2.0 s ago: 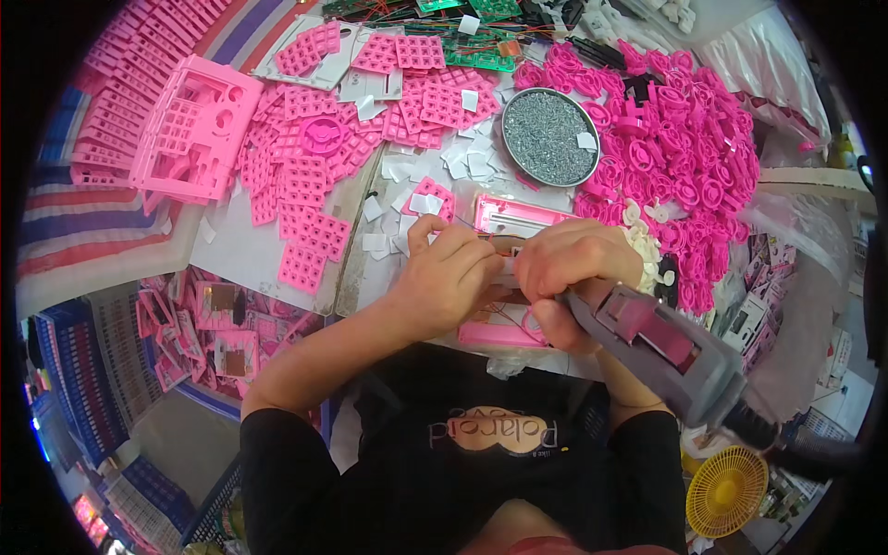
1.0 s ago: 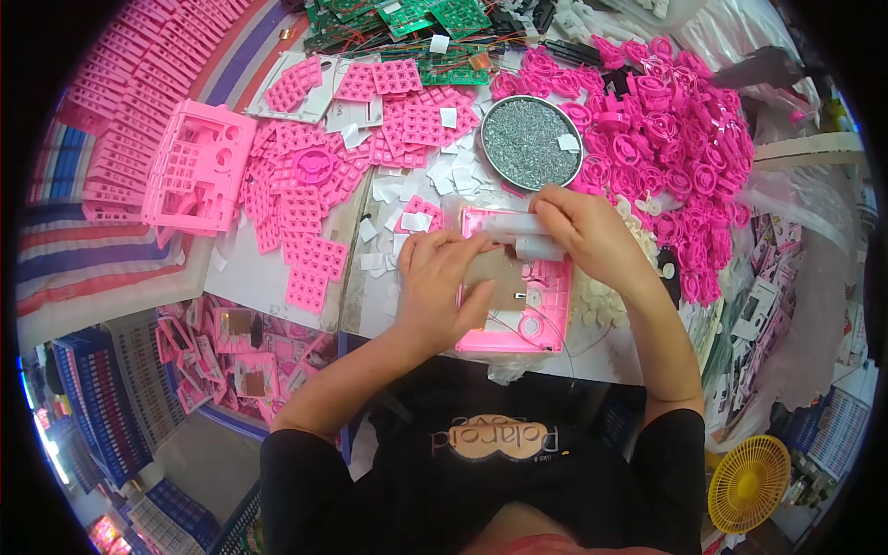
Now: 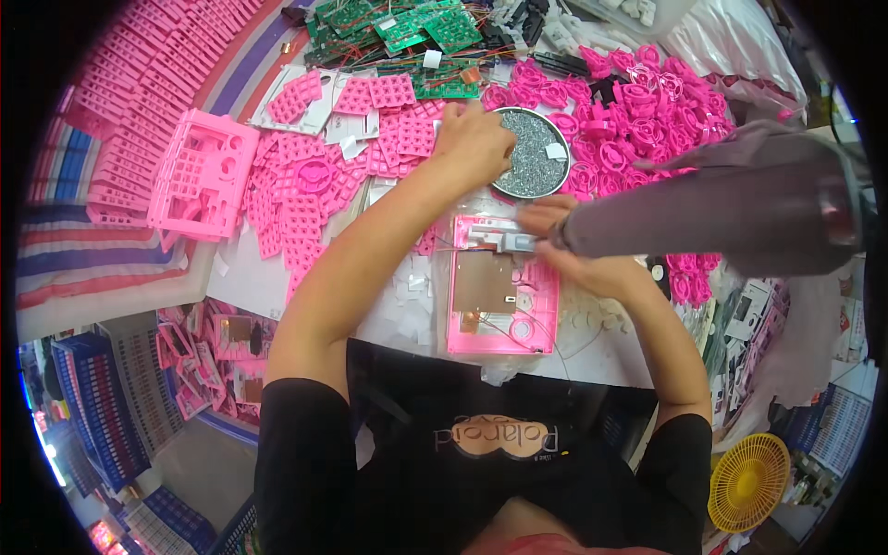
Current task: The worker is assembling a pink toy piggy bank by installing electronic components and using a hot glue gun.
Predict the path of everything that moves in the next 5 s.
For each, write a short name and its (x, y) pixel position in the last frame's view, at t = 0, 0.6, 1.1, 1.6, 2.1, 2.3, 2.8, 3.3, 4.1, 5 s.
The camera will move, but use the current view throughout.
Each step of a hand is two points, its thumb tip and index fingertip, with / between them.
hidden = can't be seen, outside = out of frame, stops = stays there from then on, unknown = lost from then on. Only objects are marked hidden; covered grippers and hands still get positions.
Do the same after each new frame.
grey electric screwdriver: (715, 211) (701, 183) (705, 266) (644, 211) (766, 156) stops
pink piggy bank panel with electronics: (504, 286) (504, 286) (504, 286) (504, 286) (417, 327) (297, 421) hidden hidden hidden hidden
grey plastic roller assembly: (505, 239) (529, 243) (529, 243) (463, 263) (377, 292) (289, 391) hidden hidden hidden hidden
round magenta knob: hidden hidden hidden hidden (578, 221) (564, 215) (522, 299) (517, 302) (516, 301) hidden
left hand: (507, 156)/(498, 150) (518, 236)/(520, 226) (521, 270)/(524, 256) (516, 259)/(518, 236) (366, 316)/(365, 278) (286, 421)/(277, 378) (499, 349)/(517, 307) (407, 215)/(404, 147) unknown
right hand: (541, 250)/(538, 207) (613, 201)/(614, 165) (642, 270)/(621, 228) (540, 212)/(557, 200) (595, 202)/(594, 197) (569, 221)/(570, 219) (528, 296)/(530, 283) (527, 289)/(527, 280) (702, 281)/(707, 269) (523, 300)/(496, 257)

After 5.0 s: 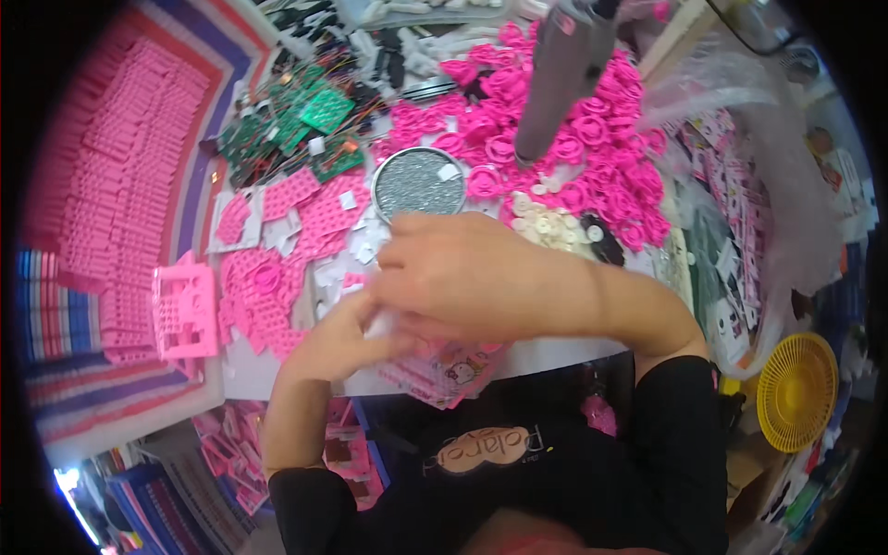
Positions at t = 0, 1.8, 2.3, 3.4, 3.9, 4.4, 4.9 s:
pink piggy bank front panel: hidden (390, 313) (379, 309) (410, 312) (412, 301) (454, 317) (443, 311)
Hello Kitty printed card: hidden (386, 326) (381, 325) (408, 326) (408, 312) hidden hidden
left hand: (396, 332)/(411, 285) (335, 312)/(326, 287) (301, 305)/(324, 287) (328, 313)/(363, 306) (320, 303)/(357, 307) (397, 334)/(404, 309) (445, 360)/(453, 333)
right hand: (425, 320)/(386, 295) (437, 356)/(411, 287) (453, 367)/(426, 308) (464, 366)/(442, 302) (463, 362)/(445, 292) (498, 291)/(472, 268) (490, 305)/(470, 274)

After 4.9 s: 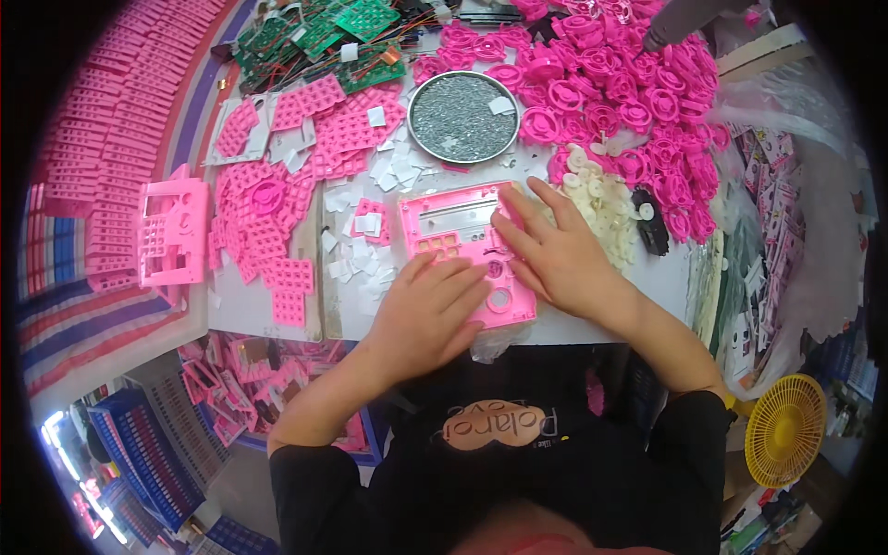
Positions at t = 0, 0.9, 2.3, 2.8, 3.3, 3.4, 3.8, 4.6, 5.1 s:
grey electric screwdriver: (680, 19) (680, 19) (680, 19) (680, 19) (678, 59) (711, 169) (690, 291) (630, 261) (577, 257)
small cream plastic disc: hidden (513, 249) hidden (492, 268) stops
left hand: (461, 315)/(476, 286) (506, 264)/(501, 264) (467, 288)/(471, 266) (476, 135)/(469, 126) (490, 206)/(481, 204) (492, 265)/(494, 258) (501, 299)/(501, 291) (487, 295)/(485, 285) (486, 303)/(494, 291)
right hand: (521, 260)/(505, 222) (524, 254)/(519, 242) (506, 264)/(509, 260) (563, 170)/(584, 133) (569, 104)/(552, 29) (569, 200)/(562, 120) (574, 336)/(573, 259) (512, 282)/(525, 246) (492, 287)/(494, 250)

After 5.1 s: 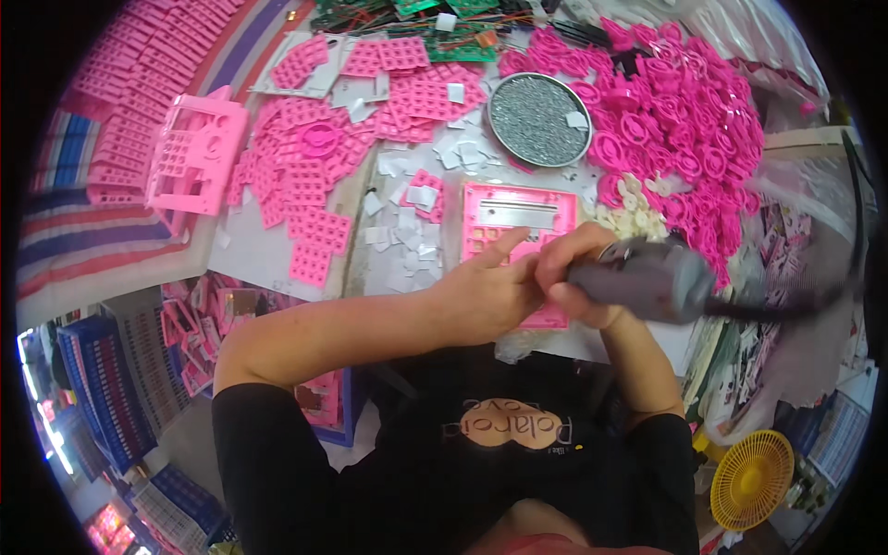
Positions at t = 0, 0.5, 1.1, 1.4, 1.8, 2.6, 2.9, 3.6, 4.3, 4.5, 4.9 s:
grey electric screwdriver: (641, 280) (745, 176) (783, 141) stops
pink button keypad: (408, 122) (415, 104) (486, 252) (509, 320) (489, 256) hidden hidden hidden (492, 253) stops
brown-backed circuit board with wires: hidden hidden hidden hidden hidden hidden outside outside (229, 60) (390, 165) (457, 247)
left hand: (518, 305)/(528, 294) (425, 88)/(416, 84) (443, 217)/(469, 220) (421, 271)/(431, 254) (402, 256)/(412, 242) (345, 12)/(318, 19) outside outside (235, 112)/(242, 48) (391, 230)/(434, 188) (455, 277)/(450, 228)
right hand: (548, 290)/(556, 256) (661, 177)/(669, 128) (511, 280)/(511, 264) (510, 315)/(508, 294) (490, 248)/(489, 227) (479, 343)/(476, 257) (480, 341)/(473, 260) (479, 335)/(468, 259) (496, 264)/(483, 221) (465, 169)/(444, 158) (526, 200)/(511, 199)

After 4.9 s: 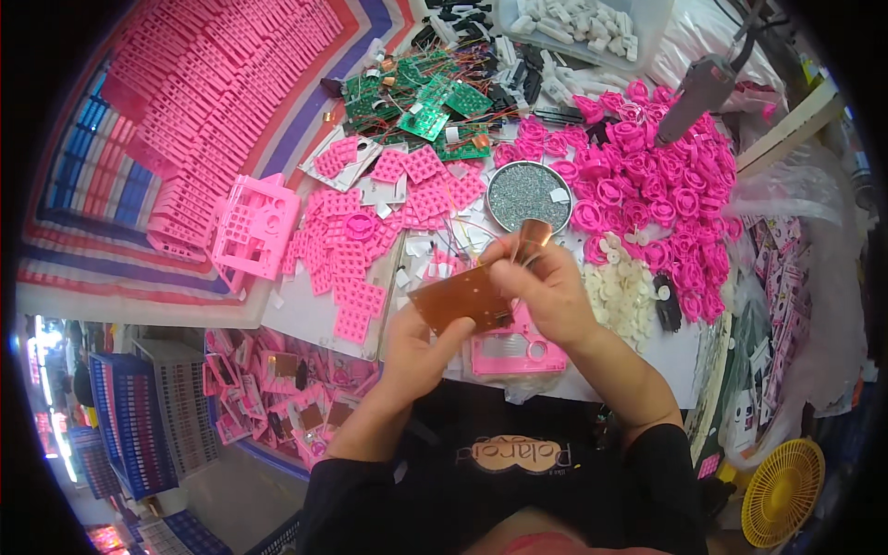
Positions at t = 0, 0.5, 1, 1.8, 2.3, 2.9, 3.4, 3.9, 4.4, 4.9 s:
brown-backed circuit board with wires: (461, 301) (425, 287) (431, 296) (475, 337) (516, 397) (498, 312) stops
left hand: (463, 326)/(458, 290) (421, 299)/(429, 278) (430, 312)/(435, 293) (470, 349)/(489, 338) (504, 410)/(517, 395) (464, 402)/(470, 373) (468, 354)/(466, 313) (491, 373)/(495, 335) (505, 285)/(508, 269) (530, 201)/(526, 195)
right hand: (502, 261)/(494, 262) (553, 270)/(541, 275) (482, 312)/(483, 306) (638, 398)/(636, 378) (556, 402)/(538, 354) (501, 311)/(495, 289) (504, 308)/(505, 286) (508, 313)/(507, 268) (504, 362)/(504, 316) (686, 219)/(702, 179)

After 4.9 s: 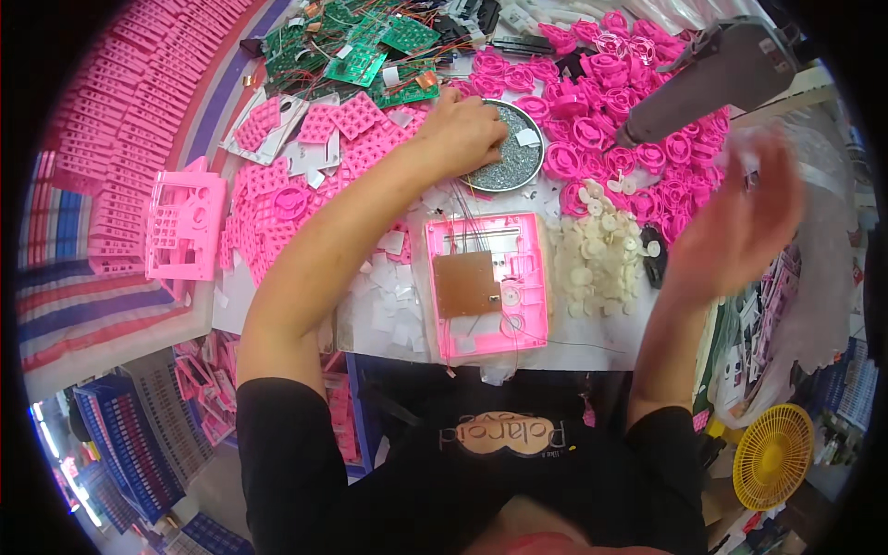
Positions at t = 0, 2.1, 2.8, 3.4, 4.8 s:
grey electric screwdriver: (710, 83) (664, 337) (572, 274) (600, 309) (529, 345)
left hand: (494, 146)/(489, 139) (465, 303)/(451, 305) (470, 330)/(466, 318) (485, 313)/(481, 303) (461, 322)/(459, 313)
right hand: (700, 181)/(720, 135) (587, 360)/(580, 294) (476, 280)/(496, 257) (545, 342)/(532, 290) (487, 367)/(481, 319)

